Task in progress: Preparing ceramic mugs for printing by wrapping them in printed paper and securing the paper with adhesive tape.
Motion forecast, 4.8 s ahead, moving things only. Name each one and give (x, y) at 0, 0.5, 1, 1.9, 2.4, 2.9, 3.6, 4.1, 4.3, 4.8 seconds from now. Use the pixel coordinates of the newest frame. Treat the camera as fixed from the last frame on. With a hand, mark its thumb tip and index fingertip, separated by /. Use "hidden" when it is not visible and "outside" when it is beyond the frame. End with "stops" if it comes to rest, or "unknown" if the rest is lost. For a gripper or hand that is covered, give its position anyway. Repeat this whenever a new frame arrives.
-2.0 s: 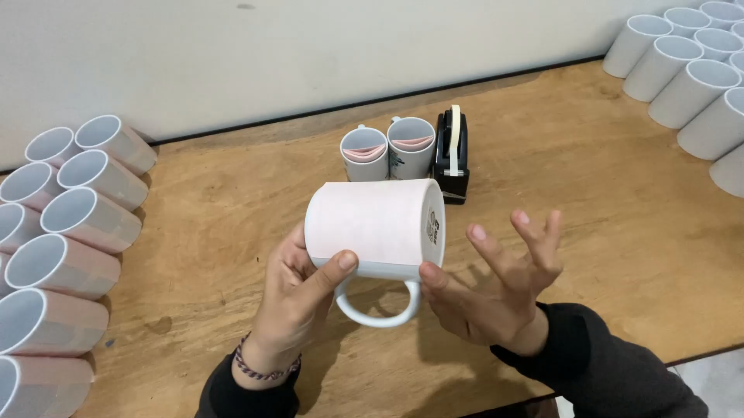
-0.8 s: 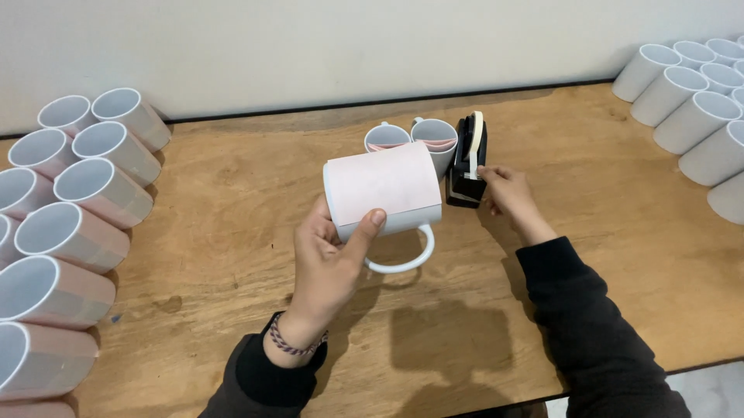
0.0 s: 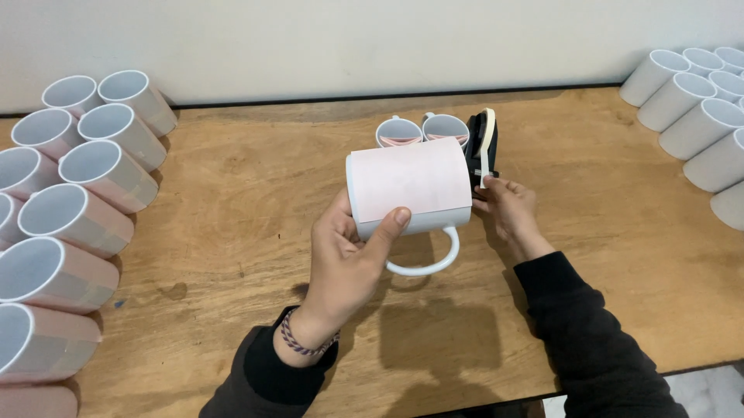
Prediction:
white mug wrapped in pink paper: (409, 189) (423, 198) (429, 198) (438, 209) (426, 201) (443, 210) (454, 219) (484, 226) (491, 244) (494, 280)
strip of adhesive tape: (485, 179) (485, 183) (497, 183) (459, 245) (451, 238) (462, 235) (463, 254) hidden hidden hidden
left hand: (409, 207)/(398, 184) (421, 213)/(411, 192) (432, 215)/(419, 194) (452, 245)/(445, 216) (443, 238)/(434, 216) (455, 237)/(446, 214) (456, 253)/(448, 214) (463, 276)/(463, 260) (458, 303)/(463, 298) (446, 325)/(455, 329)
right hand: (486, 174)/(487, 182) (487, 182)/(490, 187) (496, 180)/(498, 181) (467, 240)/(467, 245) (456, 234)/(458, 234) (458, 254)/(530, 255) (458, 259)/(534, 210) (509, 294)/(572, 190) (544, 350)/(557, 271) (590, 295)/(561, 210)

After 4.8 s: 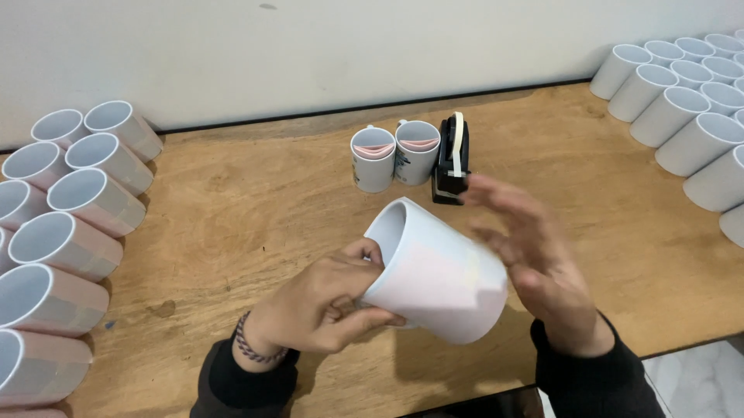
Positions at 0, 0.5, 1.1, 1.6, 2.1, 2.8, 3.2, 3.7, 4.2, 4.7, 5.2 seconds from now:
white mug wrapped in pink paper: (436, 271) (409, 326) (415, 192) (403, 187) (357, 244) (400, 199) (385, 203) (388, 205) (377, 216) (395, 200) (397, 213)
strip of adhesive tape: hidden hidden (373, 224) (374, 217) (345, 291) hidden hidden hidden hidden hidden hidden
left hand: (392, 315)/(404, 319) (367, 365)/(368, 360) (374, 222)/(352, 193) (367, 212)/(330, 198) (322, 208)/(348, 176) (351, 228)/(332, 140) (360, 223)/(366, 162) (384, 289)/(373, 161) (360, 295)/(360, 189) (382, 269)/(343, 159) (388, 269)/(356, 188)
right hand: (518, 276)/(492, 201) (445, 329)/(385, 286) (465, 189)/(401, 151) (441, 213)/(392, 139) (388, 291)/(405, 156) (400, 223)/(443, 163) (388, 234)/(429, 161) (387, 240)/(431, 151) (382, 257)/(456, 179) (388, 240)/(451, 155) (409, 271)/(446, 171)

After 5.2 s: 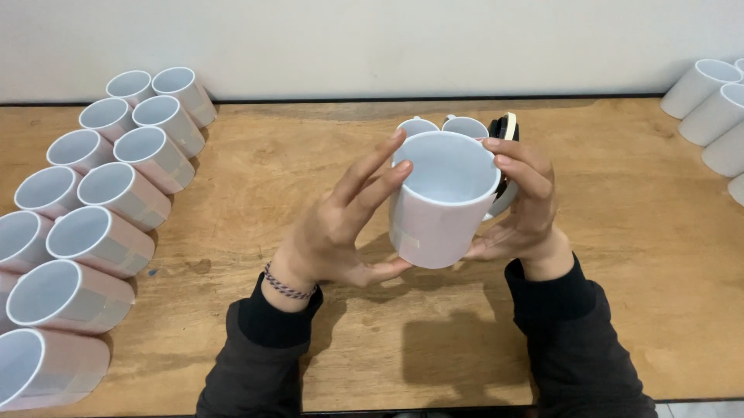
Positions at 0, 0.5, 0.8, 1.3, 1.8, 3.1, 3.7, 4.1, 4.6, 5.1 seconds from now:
white mug wrapped in pink paper: (442, 200) (436, 200) (436, 197) (446, 213) (225, 175) (189, 89) (188, 86) (270, 85) stops
white ceramic mug: hidden hidden hidden hidden hidden hidden hidden hidden (513, 93) (444, 116)
left hand: (424, 256)/(407, 167) (417, 253)/(404, 169) (419, 252)/(404, 166) (412, 263)/(418, 203) (291, 199)/(239, 171) (247, 120)/(201, 104) (242, 120)/(208, 105) (226, 204)/(201, 191) (369, 191)/(366, 179) (445, 109)/(421, 127)
right hand: (444, 262)/(500, 163) (434, 251)/(492, 157) (436, 260)/(490, 154) (438, 277)/(492, 154) (272, 204)/(292, 144) (223, 121)/(234, 87) (220, 127)/(232, 91) (209, 224)/(217, 191) (395, 181)/(407, 147) (424, 148)/(467, 118)

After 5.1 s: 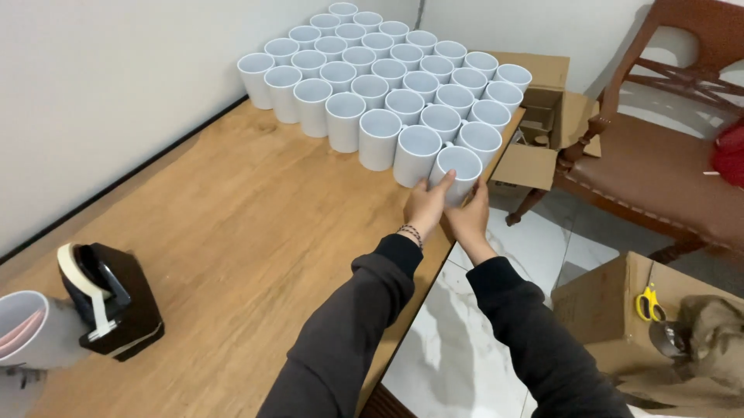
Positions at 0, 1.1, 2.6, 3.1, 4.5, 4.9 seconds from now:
white ceramic mug: (456, 175) (420, 306) (433, 332) (438, 339) (459, 362) (460, 350)
pink printed paper sheet: hidden hidden (455, 187) (499, 330) (452, 373) (452, 360)
left hand: (458, 169)/(431, 179) (405, 321)/(420, 313) (390, 315)/(423, 313) (399, 333)/(433, 335) (432, 396)/(426, 398) (436, 359)/(450, 343)
right hand: (432, 201)/(478, 176) (416, 306)/(406, 279) (472, 184)/(471, 189) (479, 287)/(469, 261) (482, 414)/(482, 367) (473, 382)/(480, 352)

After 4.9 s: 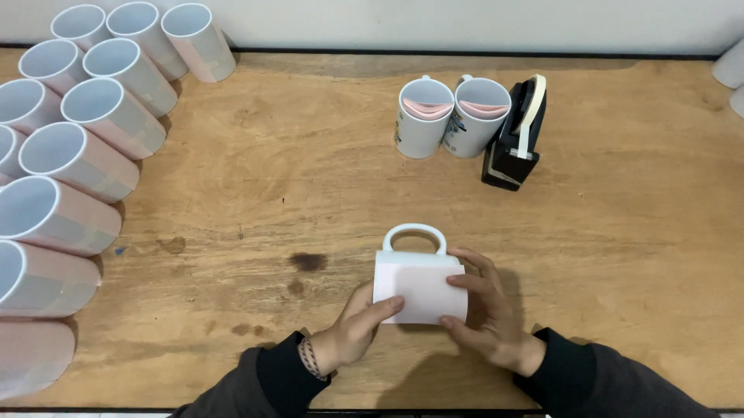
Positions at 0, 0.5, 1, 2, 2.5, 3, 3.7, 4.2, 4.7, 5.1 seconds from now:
white ceramic mug: (420, 286) (411, 293) (412, 295) (410, 298) stops
pink printed paper sheet: (420, 295) (413, 304) (413, 307) (411, 311) stops
left hand: (400, 296)/(421, 278) (405, 294)/(423, 282) (406, 301)/(425, 283) (409, 308)/(423, 283) (402, 304)/(418, 282) (402, 302)/(421, 285) (403, 303)/(421, 290) (402, 303)/(420, 289) (386, 289)/(422, 288) (402, 303)/(420, 288)
right hand: (444, 317)/(449, 285) (431, 328)/(440, 296) (434, 329)/(442, 297) (433, 334)/(445, 301) (433, 339)/(449, 289) (447, 339)/(451, 292) (442, 336)/(454, 294) (443, 339)/(454, 296) (448, 334)/(454, 291) (440, 337)/(448, 293)

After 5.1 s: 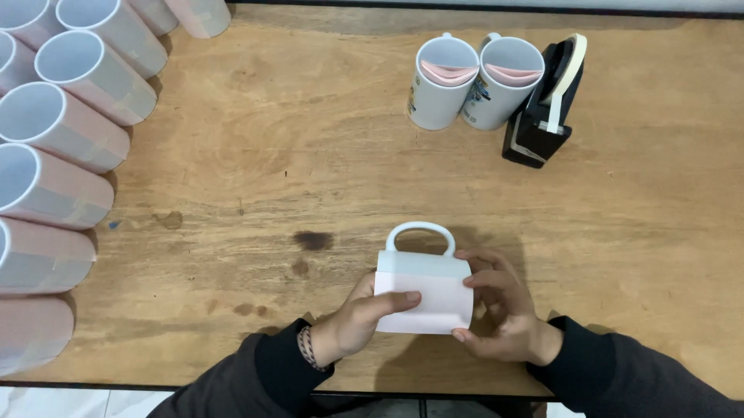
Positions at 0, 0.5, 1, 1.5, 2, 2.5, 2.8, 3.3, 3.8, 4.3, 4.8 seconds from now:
strip of adhesive tape: hidden hidden hidden hidden hidden hidden hidden hidden (557, 121) (548, 142) (548, 144)
left hand: (416, 294)/(435, 277) (415, 282)/(430, 270) (412, 275)/(429, 271) (422, 284)/(434, 270) stops
right hand: (456, 331)/(467, 286) (455, 329)/(468, 280) (452, 327)/(468, 278) (455, 328)/(468, 276) (455, 328)/(468, 276) (455, 329)/(472, 277) (509, 292)/(497, 236) (581, 128)/(567, 136) (561, 119)/(567, 124) (550, 138)/(561, 162) (551, 138)/(552, 156)

